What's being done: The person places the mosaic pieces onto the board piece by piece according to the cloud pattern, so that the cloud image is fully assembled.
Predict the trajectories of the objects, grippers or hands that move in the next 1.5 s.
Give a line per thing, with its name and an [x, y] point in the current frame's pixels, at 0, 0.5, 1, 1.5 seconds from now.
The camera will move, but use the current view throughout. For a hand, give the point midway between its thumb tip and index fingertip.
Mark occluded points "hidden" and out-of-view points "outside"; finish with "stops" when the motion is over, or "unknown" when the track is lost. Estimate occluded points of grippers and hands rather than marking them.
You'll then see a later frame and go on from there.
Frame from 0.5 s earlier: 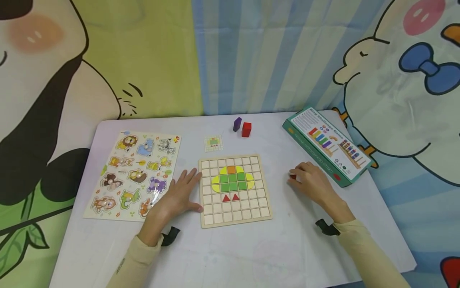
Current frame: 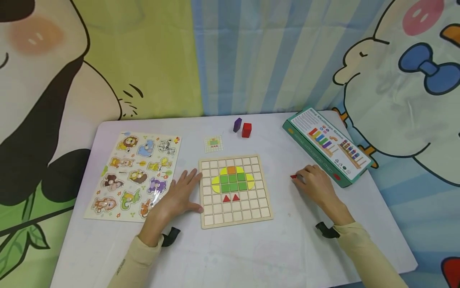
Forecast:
red triangular mosaic piece: [293, 176] [288, 176] [248, 189] [244, 195]
right hand: [294, 180] [288, 179] [248, 192] [241, 197]

